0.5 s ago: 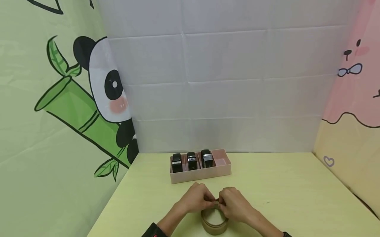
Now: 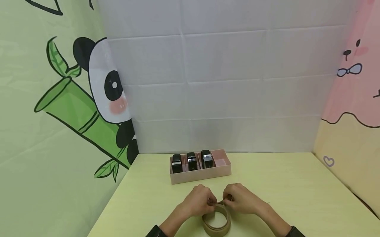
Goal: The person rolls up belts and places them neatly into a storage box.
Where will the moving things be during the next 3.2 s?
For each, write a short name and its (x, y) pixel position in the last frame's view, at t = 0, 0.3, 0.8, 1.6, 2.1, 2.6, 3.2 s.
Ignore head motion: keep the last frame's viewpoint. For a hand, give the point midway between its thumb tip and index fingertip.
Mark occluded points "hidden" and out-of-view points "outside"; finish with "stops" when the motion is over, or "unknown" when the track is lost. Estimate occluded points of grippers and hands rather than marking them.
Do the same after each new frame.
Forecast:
rolled tan belt: (217, 221) (216, 215) (221, 195) (227, 190) (229, 177) (226, 170) (221, 151)
left hand: (207, 207) (206, 202) (212, 184) (213, 175) (219, 175) (218, 172) (214, 154)

